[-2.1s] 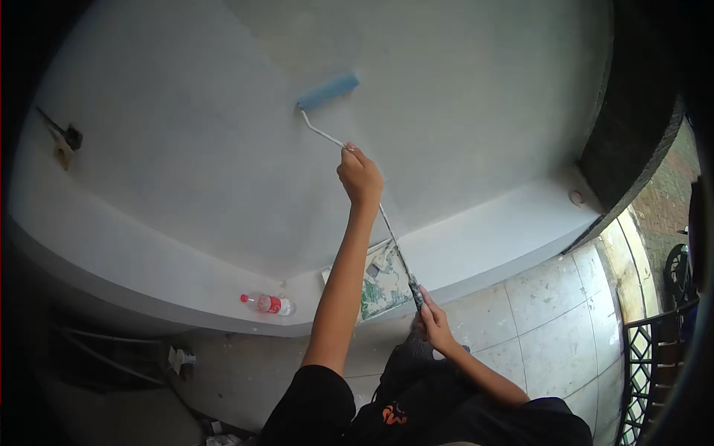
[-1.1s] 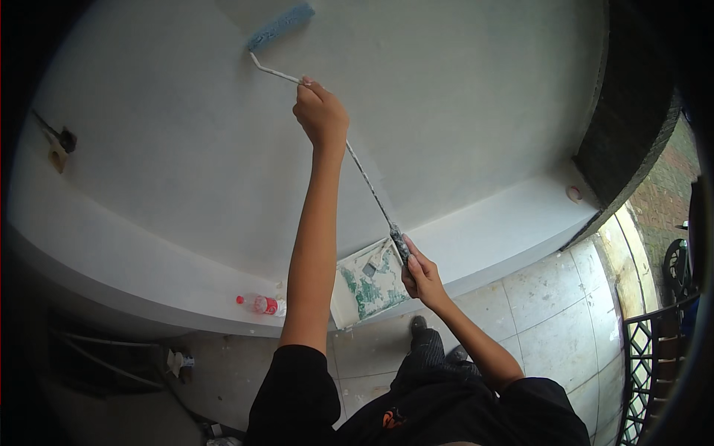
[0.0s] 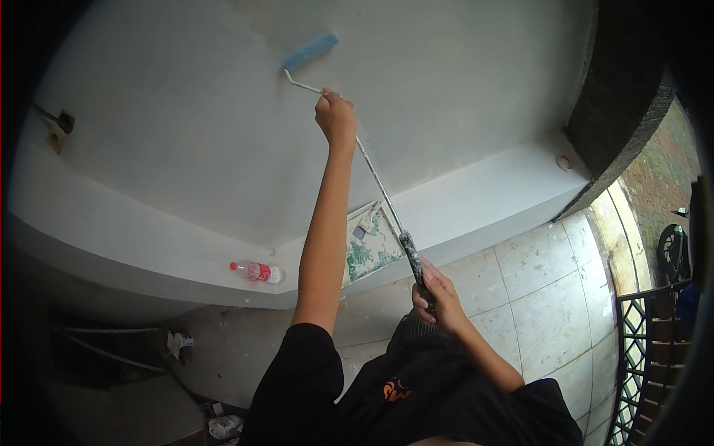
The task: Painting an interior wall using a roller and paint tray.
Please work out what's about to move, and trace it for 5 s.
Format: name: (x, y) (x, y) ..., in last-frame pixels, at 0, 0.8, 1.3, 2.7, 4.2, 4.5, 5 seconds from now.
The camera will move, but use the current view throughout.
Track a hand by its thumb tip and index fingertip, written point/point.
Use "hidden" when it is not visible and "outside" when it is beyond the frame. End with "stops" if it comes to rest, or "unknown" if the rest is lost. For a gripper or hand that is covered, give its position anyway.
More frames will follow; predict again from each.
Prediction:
long-handled blue paint roller: (358, 142) (379, 163) (374, 151) (370, 145) (376, 154) (380, 161) (404, 214)
left hand: (326, 87)/(344, 100) (357, 99)/(372, 119) (348, 93)/(366, 114) (339, 80)/(357, 104) (348, 89)/(364, 113) (353, 97)/(371, 118) (384, 157)/(396, 174)
right hand: (428, 274)/(415, 254) (424, 311)/(431, 277) (416, 289)/(421, 260) (413, 276)/(419, 248) (415, 289)/(424, 260) (423, 289)/(430, 263) (428, 311)/(436, 289)

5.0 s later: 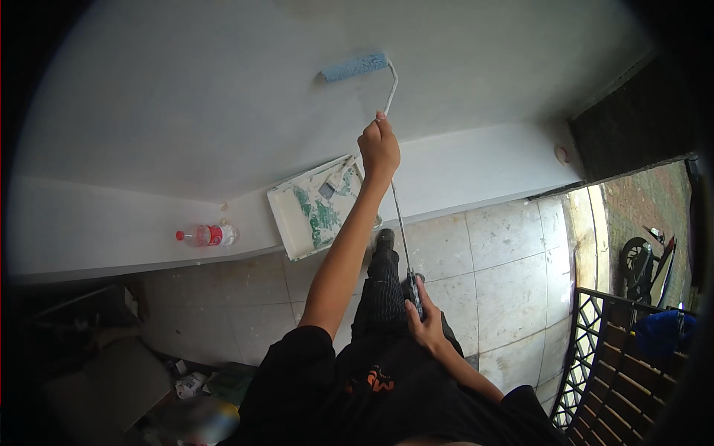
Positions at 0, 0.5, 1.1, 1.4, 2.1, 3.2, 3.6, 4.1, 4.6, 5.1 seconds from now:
long-handled blue paint roller: (394, 190) (390, 103) (398, 182) (377, 120) (383, 132) (387, 161) (391, 145) (387, 191) (376, 142) (386, 195)
left hand: (380, 114)/(390, 137) (365, 0)/(380, 37) (382, 104)/(392, 128) (356, 29)/(368, 63) (357, 36)/(370, 73) (370, 70)/(380, 99) (371, 53)/(380, 84) (375, 126)/(380, 142) (357, 47)/(369, 80) (375, 133)/(378, 150)
right hand: (409, 304)/(418, 278) (409, 259)/(419, 226) (418, 295)/(426, 270) (407, 271)/(415, 241) (409, 273)/(420, 242) (404, 286)/(414, 256) (411, 278)/(423, 248) (405, 303)/(415, 275) (400, 282)/(412, 249) (399, 302)/(409, 275)

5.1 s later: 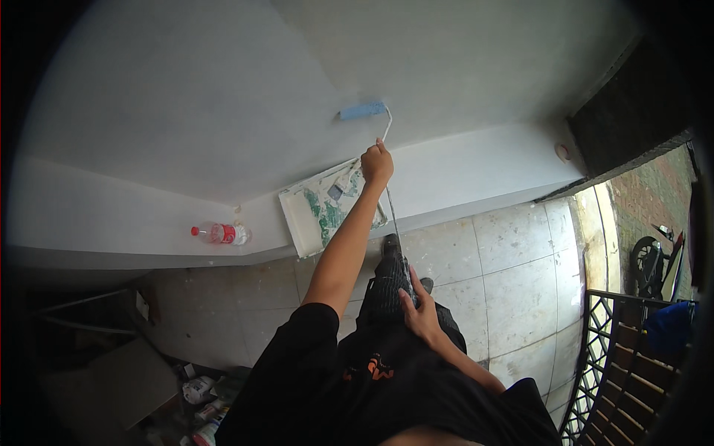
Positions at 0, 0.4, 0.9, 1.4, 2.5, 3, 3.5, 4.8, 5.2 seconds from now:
long-handled blue paint roller: (388, 192) (375, 163) (428, 162) (435, 161) (428, 155) (409, 198) (393, 189) stops
paint-stained white and green tray: (328, 207) (328, 207) (329, 208) (327, 208) (306, 210) stops
left hand: (377, 136)/(381, 152) (353, 88)/(369, 111) (392, 221)/(392, 210) (378, 232)/(379, 232) (390, 183)/(390, 182) (389, 140)/(398, 146) (378, 132)/(388, 136) (374, 127)/(384, 127) (374, 130)/(385, 130)
right hand: (401, 294)/(411, 268) (401, 284)/(410, 253) (435, 294)/(449, 265) (436, 297)/(449, 272) (448, 294)/(458, 263) (430, 312)/(437, 277) (410, 296)/(419, 264) (405, 294)/(413, 262) (404, 292)/(412, 262)

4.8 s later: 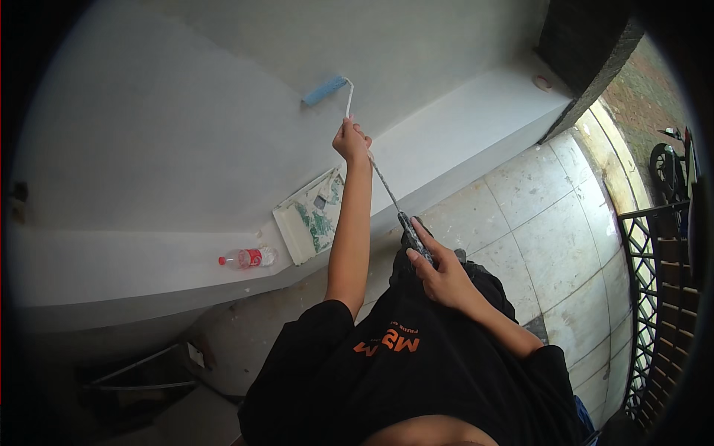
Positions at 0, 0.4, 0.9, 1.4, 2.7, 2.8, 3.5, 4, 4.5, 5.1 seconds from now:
long-handled blue paint roller: (374, 165) (374, 164) (365, 162) (368, 163) (375, 176) (376, 177) (371, 172) (379, 171) (381, 235) (384, 255)
left hand: (345, 117)/(355, 114) (347, 119)/(357, 117) (338, 113)/(349, 109) (341, 114)/(350, 111) (350, 135)/(356, 134) (355, 138)/(360, 137) (340, 126)/(347, 124) (354, 131)/(361, 130) (362, 221)/(367, 223) (356, 239)/(365, 238)
right hand: (412, 256)/(414, 223) (410, 254)/(412, 224) (407, 263)/(411, 227) (408, 257)/(410, 223) (404, 247)/(411, 215) (405, 243)/(412, 212) (406, 248)/(412, 213) (408, 239)/(414, 210) (445, 273)/(453, 264) (444, 296)/(461, 290)

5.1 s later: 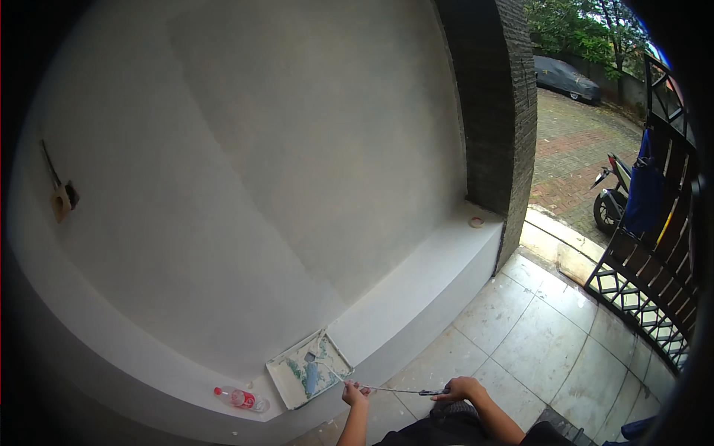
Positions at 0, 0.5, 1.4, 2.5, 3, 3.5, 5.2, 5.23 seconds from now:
long-handled blue paint roller: (373, 388) (371, 416) (380, 437) (487, 360) (475, 315) (490, 339) (426, 443) (427, 443)
left hand: (346, 382)/(353, 382) (350, 409)/(357, 405) (362, 439)/(367, 434) (489, 354)/(488, 351) (476, 305)/(476, 302) (488, 334)/(488, 331) outside/(407, 443) outside/(407, 443)
right hand: (434, 403)/(450, 398) (453, 439)/(460, 434) (464, 438)/(466, 432) (537, 399)/(539, 399) (525, 360)/(532, 360) (550, 361)/(555, 362) (527, 406)/(531, 404) (527, 407)/(531, 406)

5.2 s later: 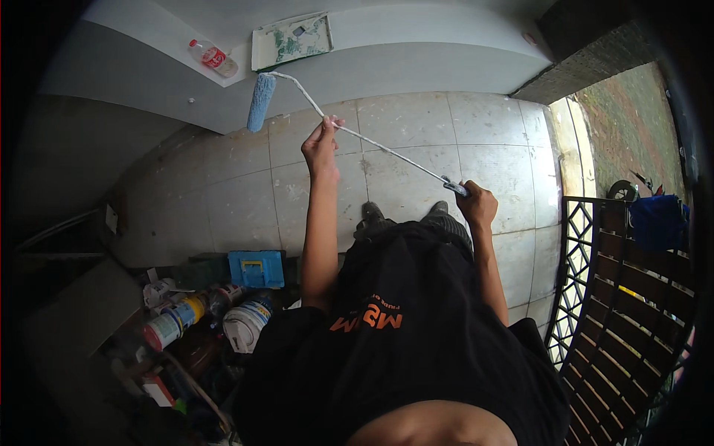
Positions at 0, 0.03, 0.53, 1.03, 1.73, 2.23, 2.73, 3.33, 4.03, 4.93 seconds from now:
long-handled blue paint roller: (353, 133) (353, 133) (354, 133) (364, 130) (392, 125) (389, 134) (366, 149) (347, 155) (332, 100) (334, 49)
left hand: (328, 120)/(335, 118) (327, 121)/(334, 119) (322, 120)/(336, 109) (322, 106)/(337, 86) (360, 100)/(373, 103) (354, 118)/(362, 109) (329, 132)/(335, 128) (315, 138)/(322, 135) (303, 91)/(300, 88) (310, 49)/(316, 51)
right hand: (462, 186)/(466, 189) (461, 187)/(465, 191) (458, 197)/(466, 201) (468, 200)/(482, 199) (494, 157)/(500, 157) (490, 170)/(496, 171) (475, 191)/(476, 191) (458, 194)/(464, 196) (437, 116)/(442, 117) (415, 47)/(424, 48)

